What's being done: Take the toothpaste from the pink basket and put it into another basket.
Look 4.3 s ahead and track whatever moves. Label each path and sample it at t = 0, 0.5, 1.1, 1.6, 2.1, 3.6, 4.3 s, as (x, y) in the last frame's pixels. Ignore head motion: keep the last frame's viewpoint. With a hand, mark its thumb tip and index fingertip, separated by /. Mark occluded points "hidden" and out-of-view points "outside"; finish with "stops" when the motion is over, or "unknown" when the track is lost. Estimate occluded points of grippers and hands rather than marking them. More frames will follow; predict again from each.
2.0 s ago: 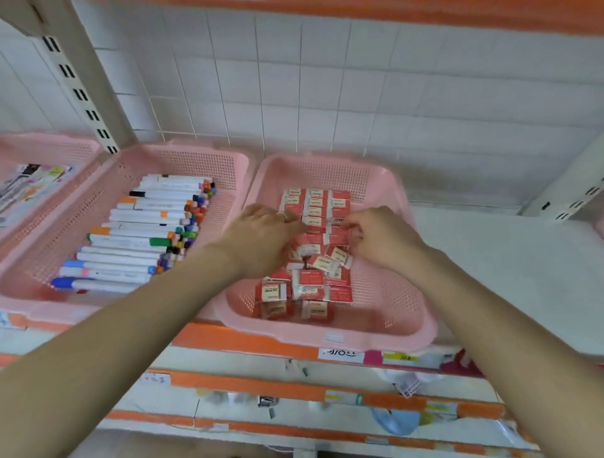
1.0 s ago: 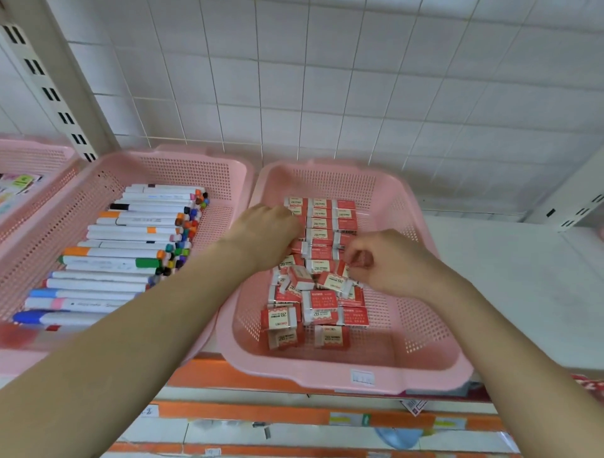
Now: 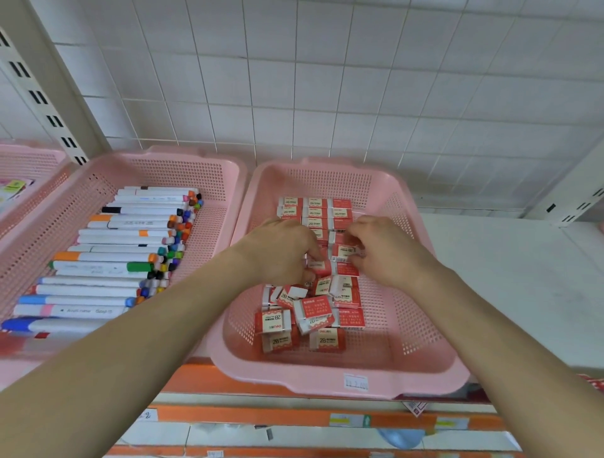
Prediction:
red and white eraser: (325, 285) (325, 285) (325, 285) (325, 285) (322, 285) (326, 248) (342, 265)
red and white eraser: (317, 265) (317, 248) stops
left hand: (317, 271)/(327, 256) (313, 252)/(310, 253) (292, 244)/(288, 244) (279, 235)/(289, 241) (279, 259)/(305, 254) (277, 249)/(285, 256) (282, 253)/(297, 241)
right hand: (349, 254)/(342, 246) (351, 256)/(348, 257) (353, 251)/(356, 260) (350, 252)/(353, 256) (322, 293)/(317, 278) (331, 261)/(321, 246) (345, 277)/(341, 253)

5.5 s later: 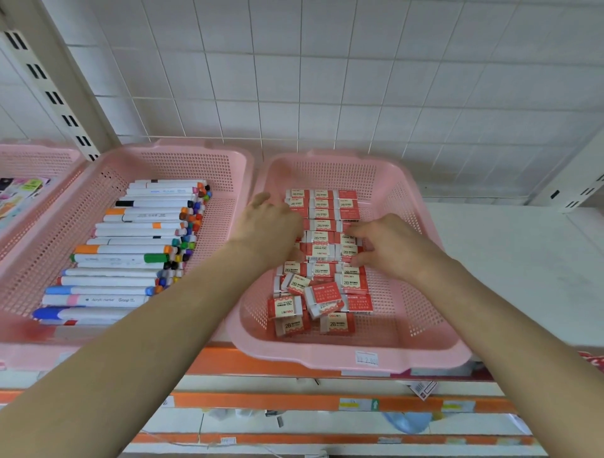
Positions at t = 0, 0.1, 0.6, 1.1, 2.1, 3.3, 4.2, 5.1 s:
red and white eraser: (348, 252) (349, 251) (349, 243) (348, 245) hidden (348, 239) stops
left hand: (308, 257)/(296, 235) (308, 252)/(293, 230) (292, 261)/(295, 219) (287, 249)/(293, 223) (296, 281)/(298, 273) (314, 270)/(302, 256) (294, 311)/(293, 294) (307, 303)/(291, 289)
right hand: (351, 262)/(342, 236) (351, 262)/(342, 237) (340, 263)/(335, 208) (340, 258)/(339, 215) (316, 277)/(315, 260) (356, 275)/(361, 273) (324, 317)/(315, 290) (332, 314)/(331, 306)

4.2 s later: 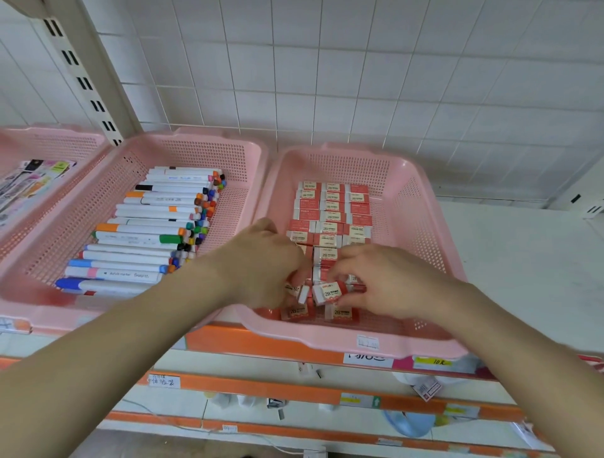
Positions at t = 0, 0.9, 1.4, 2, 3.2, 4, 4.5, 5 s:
red and white eraser: (298, 311) (298, 311) (300, 309) (303, 266) hidden hidden hidden hidden
red and white eraser: (342, 313) (339, 311) (347, 311) (362, 273) (361, 273) (361, 273) hidden hidden
left hand: (300, 297)/(299, 280) (313, 290)/(298, 276) (295, 283)/(294, 285) (301, 278)/(287, 271) (315, 247)/(323, 211) (310, 231)/(312, 198) (328, 275)/(306, 254) (308, 284)/(315, 255)
right hand: (329, 304)/(322, 278) (337, 302)/(336, 295) (367, 304)/(349, 308) (362, 278)/(372, 270) (343, 240)/(337, 217) (352, 214)/(342, 203) (337, 267)/(337, 236) (346, 302)/(349, 251)

